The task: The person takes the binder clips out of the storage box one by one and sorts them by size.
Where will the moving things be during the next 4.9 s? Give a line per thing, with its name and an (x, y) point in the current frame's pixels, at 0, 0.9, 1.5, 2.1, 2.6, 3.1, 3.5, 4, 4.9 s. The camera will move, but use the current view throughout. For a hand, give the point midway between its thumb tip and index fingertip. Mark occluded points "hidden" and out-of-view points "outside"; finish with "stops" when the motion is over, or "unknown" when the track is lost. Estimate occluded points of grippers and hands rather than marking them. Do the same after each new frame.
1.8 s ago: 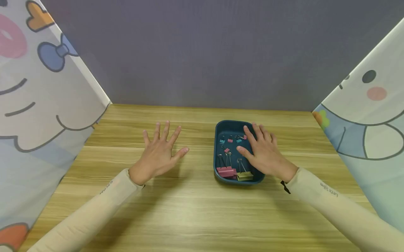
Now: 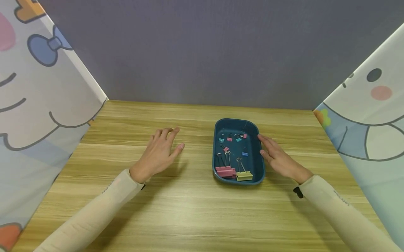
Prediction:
large pink binder clip: (223, 169) (223, 169) (223, 169) (223, 169) (226, 169) (226, 167) (226, 166) (226, 162) (199, 146)
left hand: (179, 138) (194, 141) (219, 160) (223, 171) (222, 174) (221, 173) (221, 172) (222, 167) (195, 151)

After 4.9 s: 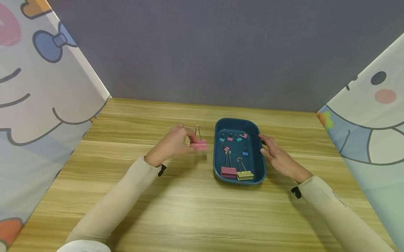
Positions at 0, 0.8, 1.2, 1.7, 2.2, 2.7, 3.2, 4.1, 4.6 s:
large pink binder clip: (199, 145) (195, 141) (195, 138) (200, 137) stops
left hand: (196, 149) (190, 142) (191, 139) (196, 138) (197, 139) (197, 138) (199, 135) (212, 143) (221, 150)

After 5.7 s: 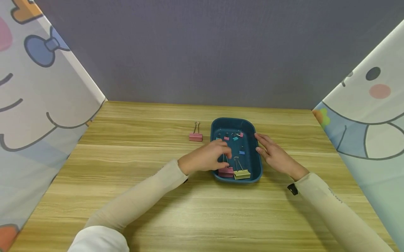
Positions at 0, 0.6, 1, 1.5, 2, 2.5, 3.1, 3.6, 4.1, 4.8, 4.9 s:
large pink binder clip: (226, 172) (226, 172) (228, 172) (229, 172) (229, 172) (229, 172) (227, 164) (218, 157) (201, 150) (180, 140) (178, 140)
left hand: (229, 166) (227, 170) (226, 174) (225, 175) (225, 176) (225, 177) (222, 167) (215, 159) (198, 152) (174, 142) (174, 142)

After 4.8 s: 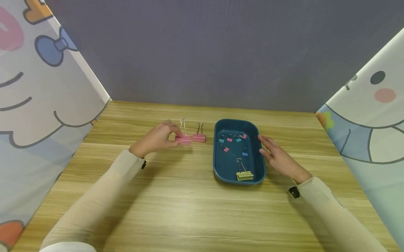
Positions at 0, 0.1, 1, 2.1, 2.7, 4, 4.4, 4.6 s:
left hand: (179, 142) (178, 142) (178, 139) (183, 138) (185, 140) (190, 135) (196, 134) (201, 137)

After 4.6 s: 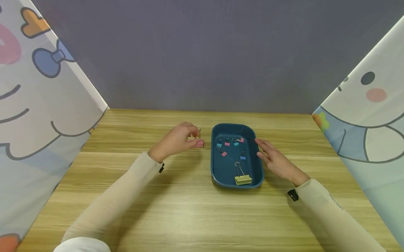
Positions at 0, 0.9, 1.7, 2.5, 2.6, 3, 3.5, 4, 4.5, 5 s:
large yellow binder clip: (243, 180) (243, 180) (243, 180) (245, 179) (245, 179) (246, 179) (244, 180) (243, 172) (234, 160) (220, 154)
left hand: (198, 141) (225, 162) (241, 172) (241, 183) (241, 184) (243, 186) (239, 185) (238, 176) (228, 164) (214, 157)

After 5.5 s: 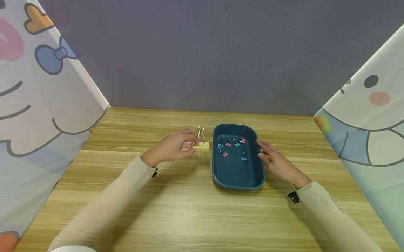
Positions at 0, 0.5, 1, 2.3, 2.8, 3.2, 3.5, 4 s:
large yellow binder clip: (201, 146) (182, 143) (171, 141) (173, 142) (173, 143) (173, 143) (173, 143) hidden
left hand: (195, 149) (175, 145) (164, 143) (165, 143) (166, 144) (168, 138) (175, 138) (193, 142)

